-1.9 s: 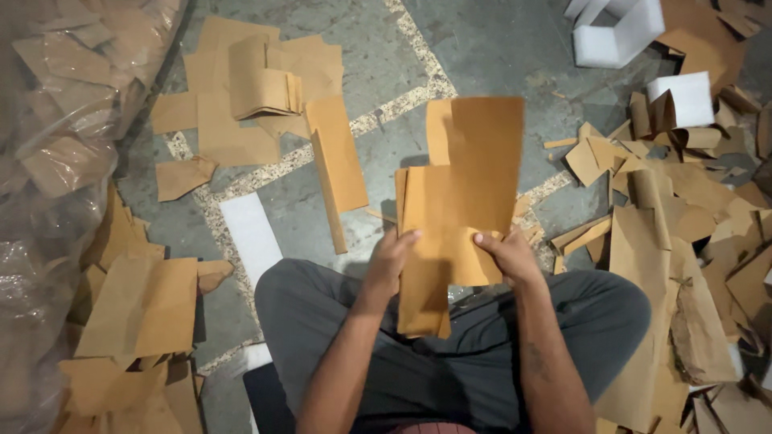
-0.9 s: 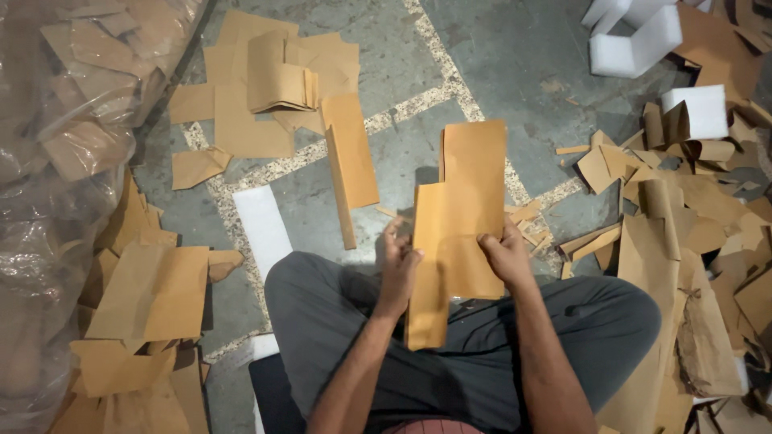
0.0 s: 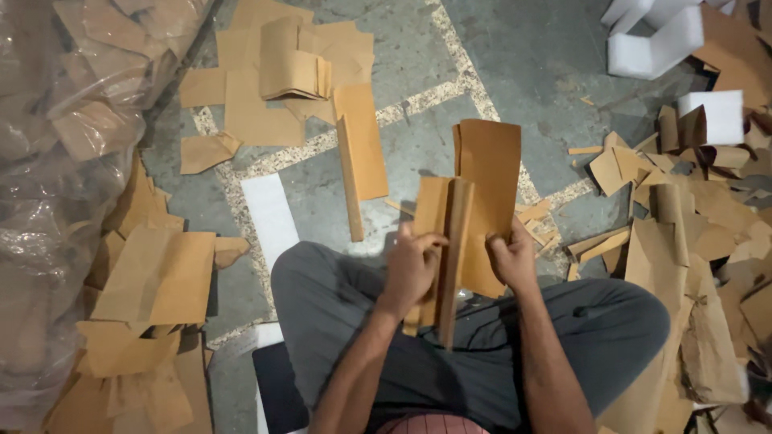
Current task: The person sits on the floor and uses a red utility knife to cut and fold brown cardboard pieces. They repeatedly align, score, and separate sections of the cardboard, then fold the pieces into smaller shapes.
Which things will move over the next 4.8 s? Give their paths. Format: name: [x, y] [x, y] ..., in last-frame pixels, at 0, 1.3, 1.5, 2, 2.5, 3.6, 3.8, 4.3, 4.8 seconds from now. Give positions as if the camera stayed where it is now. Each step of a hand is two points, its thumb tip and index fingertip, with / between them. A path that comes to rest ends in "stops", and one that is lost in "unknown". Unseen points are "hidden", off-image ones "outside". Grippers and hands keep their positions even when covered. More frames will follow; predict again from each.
stack of notched brown cardboard sheets: [464, 229] [445, 213] [451, 214] [470, 215] [455, 224] [448, 237] [422, 228] [407, 213] [396, 228]
left hand: [434, 251]/[444, 237] [441, 234]/[433, 233] [431, 230]/[426, 227] [430, 237]/[429, 225] [413, 228]/[412, 237] [418, 258]/[418, 242] [403, 247]/[399, 231] [391, 240]/[377, 221] [384, 234]/[390, 228]
right hand: [492, 234]/[488, 218] [465, 245]/[471, 217] [474, 237]/[478, 214] [494, 232]/[490, 220] [487, 232]/[482, 218] [472, 218]/[465, 206] [453, 221]/[467, 194] [433, 241]/[433, 240] [442, 249]/[434, 237]

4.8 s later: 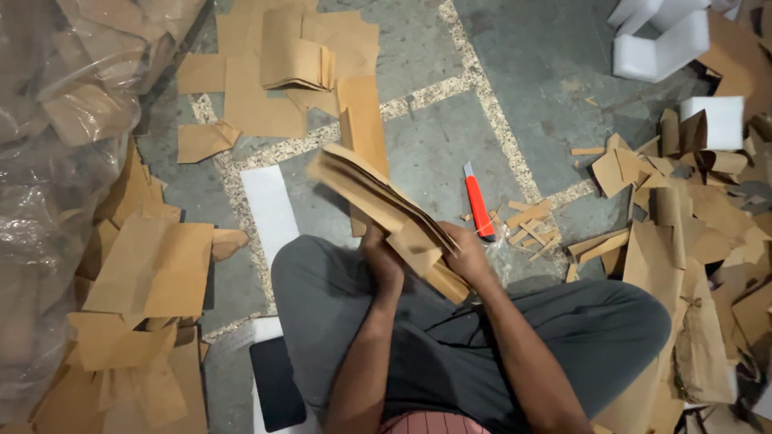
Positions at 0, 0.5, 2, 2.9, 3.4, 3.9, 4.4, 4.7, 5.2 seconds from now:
stack of notched brown cardboard sheets: [396, 219] [386, 223] [414, 232] [409, 207] [410, 210] [410, 204] [405, 196] [407, 201] [395, 205]
left hand: [383, 225]/[389, 219] [397, 234]/[389, 226] [390, 227]/[400, 221] [375, 212]/[381, 208] [384, 216]/[387, 210] [382, 214]/[388, 209] [376, 221]/[380, 207] [382, 213]/[384, 208] [375, 209]/[383, 209]
right hand: [442, 242]/[434, 230] [440, 245]/[431, 218] [443, 235]/[448, 226] [490, 205]/[523, 189] [502, 202]/[507, 192] [489, 201]/[501, 199] [456, 212]/[451, 207] [455, 218]/[455, 211] [449, 225]/[454, 214]

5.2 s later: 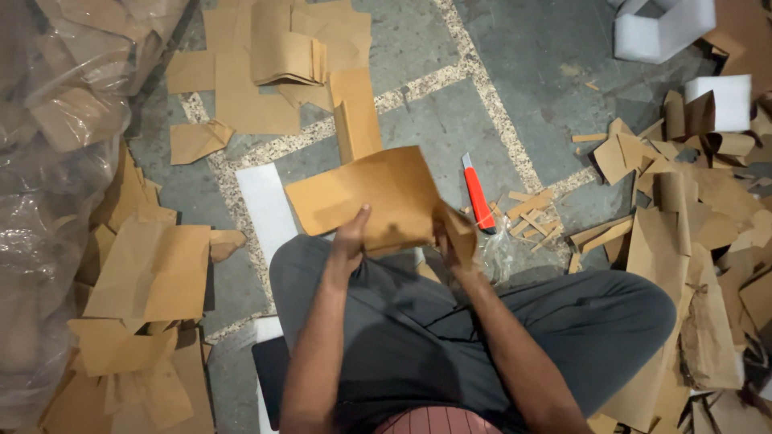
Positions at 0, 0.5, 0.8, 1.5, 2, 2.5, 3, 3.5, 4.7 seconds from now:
stack of notched brown cardboard sheets: [386, 203] [409, 197] [413, 198] [400, 187] [409, 189] [384, 191] [389, 180] [414, 192] [374, 224]
left hand: [365, 208]/[374, 207] [377, 211]/[375, 207] [379, 210]/[377, 205] [370, 208]/[366, 205] [376, 212]/[376, 200] [363, 209]/[362, 200] [359, 210]/[358, 200] [363, 206]/[362, 198] [374, 207]/[370, 198]
right hand: [441, 222]/[446, 210] [427, 226]/[432, 230] [432, 224]/[430, 232] [410, 231]/[418, 221] [406, 226]/[414, 218] [401, 224]/[406, 224] [402, 226]/[403, 218] [408, 232]/[405, 226] [397, 238]/[396, 212]

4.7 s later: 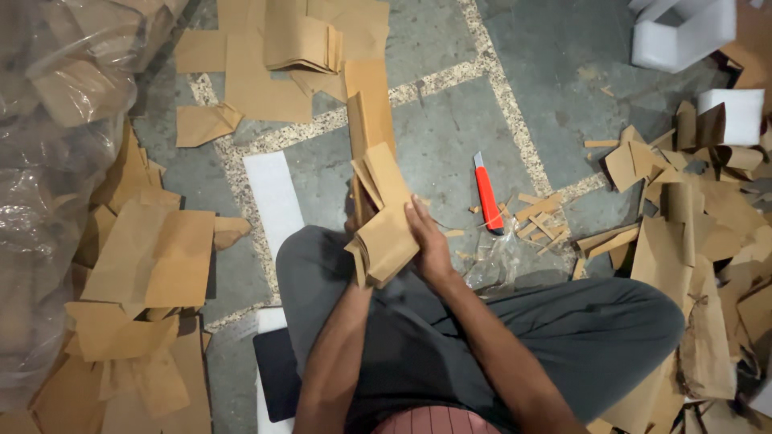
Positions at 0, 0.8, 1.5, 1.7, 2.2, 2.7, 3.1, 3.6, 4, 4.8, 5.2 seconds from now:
stack of notched brown cardboard sheets: [384, 217] [421, 186] [265, 164] [265, 152] [373, 161] [412, 172] [411, 172] [406, 171] [391, 168] stops
long folded brown cardboard strip: [375, 114] [375, 114] [375, 114] [343, 115] [187, 189] [193, 184] stops
left hand: [384, 201]/[380, 191] [376, 196]/[373, 195] [256, 196]/[255, 199] [250, 187]/[244, 183] [338, 176]/[341, 171] [378, 175]/[372, 178] [372, 170]/[371, 178] [371, 173]/[369, 189] [330, 166]/[332, 174] [342, 181]/[337, 134] [341, 183]/[336, 141]
right hand: [406, 232]/[407, 206] [436, 211]/[425, 214] [383, 178]/[398, 160] [344, 177]/[348, 167] [366, 238]/[363, 221] [404, 176]/[402, 160] [391, 178]/[398, 149] [379, 182]/[387, 148] [377, 185]/[385, 151] stops

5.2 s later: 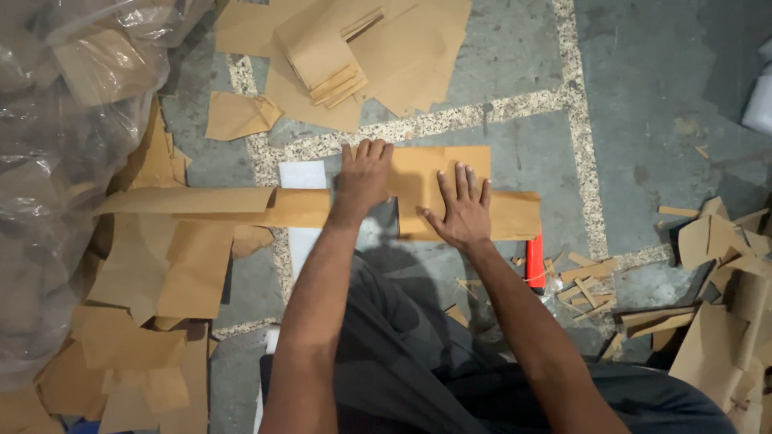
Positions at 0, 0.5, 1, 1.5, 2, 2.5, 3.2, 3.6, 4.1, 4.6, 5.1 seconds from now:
red utility knife: [534, 260] [534, 260] [534, 260] [527, 253] [604, 254] [592, 264] [452, 209] [448, 205] [444, 204] [445, 216] [445, 237]
left hand: [384, 196]/[388, 150] [423, 225]/[430, 169] [421, 227]/[431, 168] [421, 230]/[431, 167] [423, 227]/[433, 163] [424, 230]/[442, 168] [425, 229]/[442, 167] [426, 225]/[438, 166] [427, 228]/[443, 171] [431, 201]/[441, 166] [422, 227]/[440, 165]
right hand: [425, 211]/[442, 171] [427, 216]/[442, 169] [441, 248]/[460, 209] [527, 261]/[543, 254] [578, 272]/[583, 274] [568, 269]/[578, 269] [447, 238]/[457, 203] [443, 230]/[453, 198] [443, 230]/[450, 197] [446, 245]/[453, 210] [449, 270]/[454, 233]

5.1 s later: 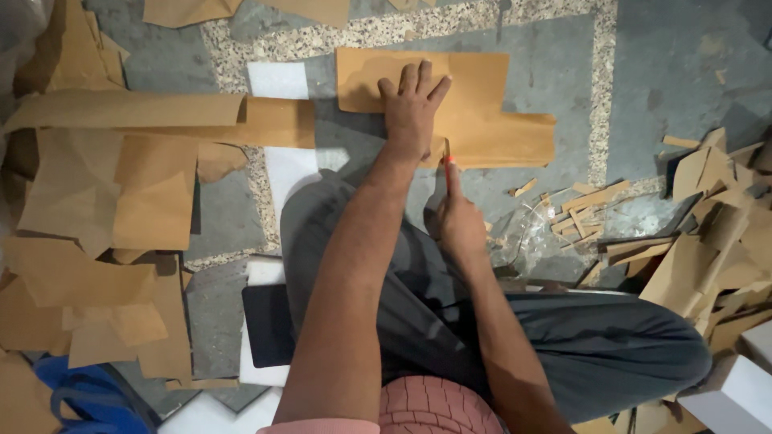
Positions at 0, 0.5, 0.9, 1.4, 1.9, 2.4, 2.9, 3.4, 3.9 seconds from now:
red utility knife: [449, 166] [451, 192] [512, 186] [574, 150] [618, 136] [501, 19] [460, 102] [454, 98] [449, 143]
small L-shaped cardboard offcut: hidden hidden [501, 121] [493, 132] [540, 73] [386, 10] [398, 38] stops
left hand: [418, 153]/[446, 78] [427, 104]/[444, 72] [416, 148]/[441, 79] [430, 119]/[444, 84] [410, 157]/[439, 86] [412, 163]/[437, 84] [428, 121]/[437, 77] [430, 111]/[435, 75] [427, 113]/[436, 67]
right hand: [448, 202]/[456, 162] [437, 225]/[455, 184] [498, 209]/[513, 191] [544, 162]/[565, 146] [587, 130]/[590, 132] [477, 46]/[496, 17] [450, 140]/[466, 96] [445, 131]/[461, 93] [448, 177]/[455, 135]

